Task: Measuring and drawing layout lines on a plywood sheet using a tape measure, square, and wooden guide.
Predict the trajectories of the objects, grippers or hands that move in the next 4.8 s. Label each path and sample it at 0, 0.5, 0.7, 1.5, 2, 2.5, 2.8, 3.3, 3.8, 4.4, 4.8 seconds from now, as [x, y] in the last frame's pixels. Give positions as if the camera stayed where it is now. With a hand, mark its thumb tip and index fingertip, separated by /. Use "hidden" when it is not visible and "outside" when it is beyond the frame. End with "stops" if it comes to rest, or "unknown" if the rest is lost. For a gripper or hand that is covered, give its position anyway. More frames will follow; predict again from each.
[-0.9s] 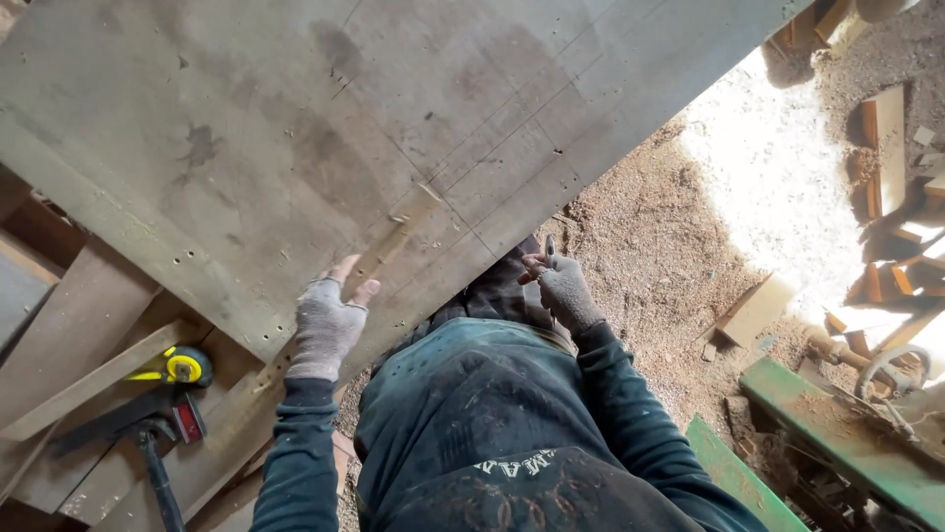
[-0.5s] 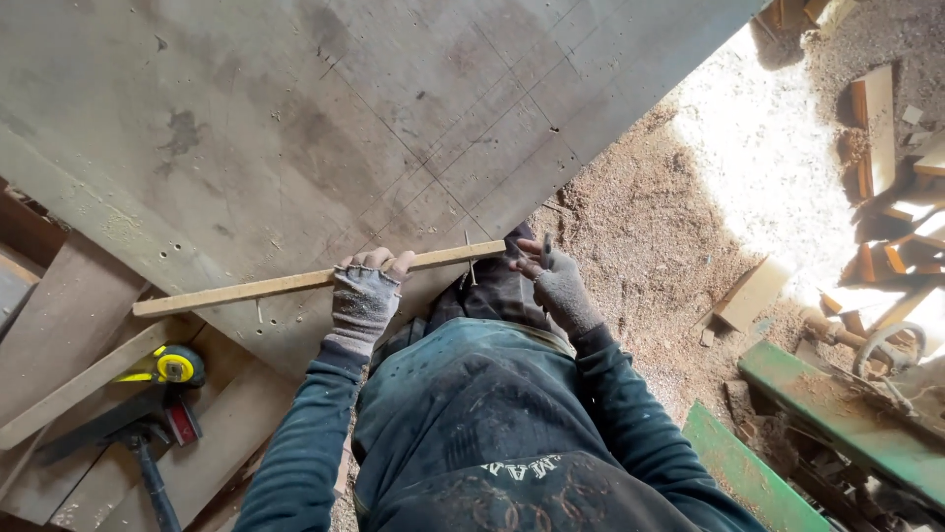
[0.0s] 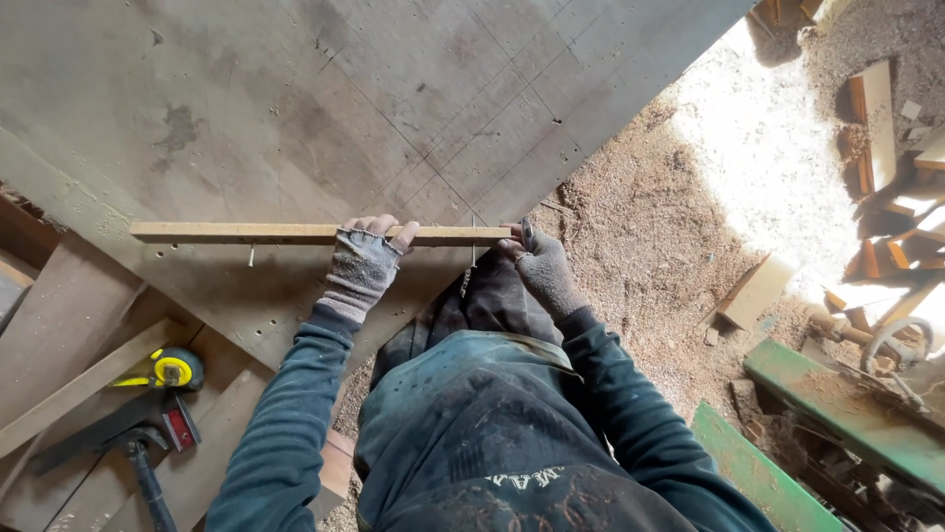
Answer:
wooden guide strip with nails: [322, 233] [327, 209] [328, 207] [340, 198] [338, 193] [335, 191] [335, 190] [334, 189] [326, 194] [313, 208] [394, 42]
silver and black pen: [527, 236] [523, 237] [521, 239] [518, 236] [522, 226] [522, 245] [519, 243] [526, 228] [541, 210] [491, 202] [549, 54]
left hand: [412, 245]/[415, 226] [416, 234]/[417, 207] [424, 229]/[414, 203] [435, 216]/[414, 207] [437, 209]/[412, 202] [434, 214]/[415, 202] [433, 210]/[410, 193] [438, 213]/[406, 189] [431, 213]/[413, 223] [484, 225]/[481, 223] [490, 219]/[487, 218]
right hand: [501, 240]/[500, 223] [501, 230]/[497, 223] [500, 229]/[498, 222] [498, 222]/[509, 219] [501, 211]/[508, 216] [498, 224]/[507, 220] [496, 222]/[510, 216] [507, 204]/[534, 210] [512, 205]/[532, 214] [504, 222]/[500, 202] [539, 96]/[548, 90]

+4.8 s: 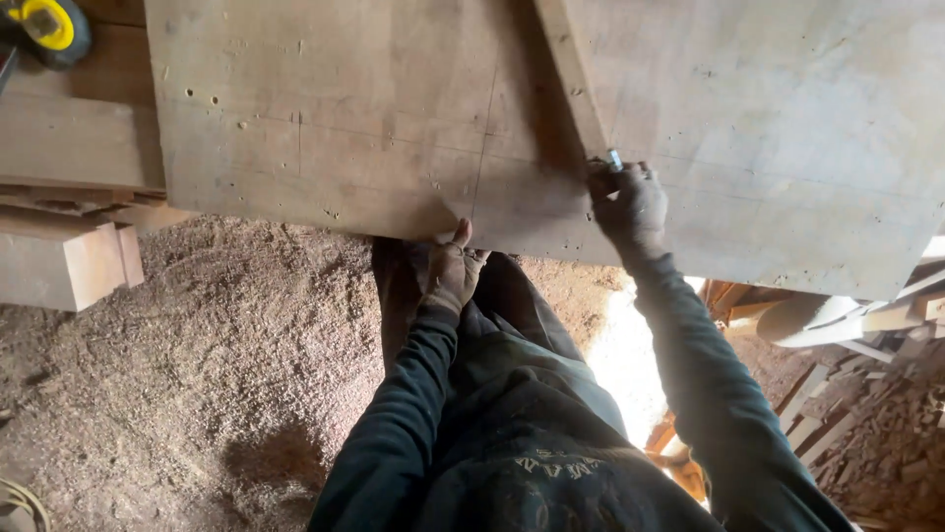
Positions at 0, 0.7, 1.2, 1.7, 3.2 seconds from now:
wooden guide strip with nails: [554, 22] [556, 2] stops
silver and black pen: [614, 163] [688, 210] [705, 155] [701, 156] [700, 171]
left hand: [466, 218]/[462, 216] [464, 217]/[461, 219] [410, 214]/[434, 204] [363, 285]/[368, 294] [363, 255]/[353, 253]
right hand: [589, 179]/[600, 181] [675, 225]/[689, 207] [718, 180]/[708, 171] [686, 189]/[693, 157] [538, 368]/[529, 362]

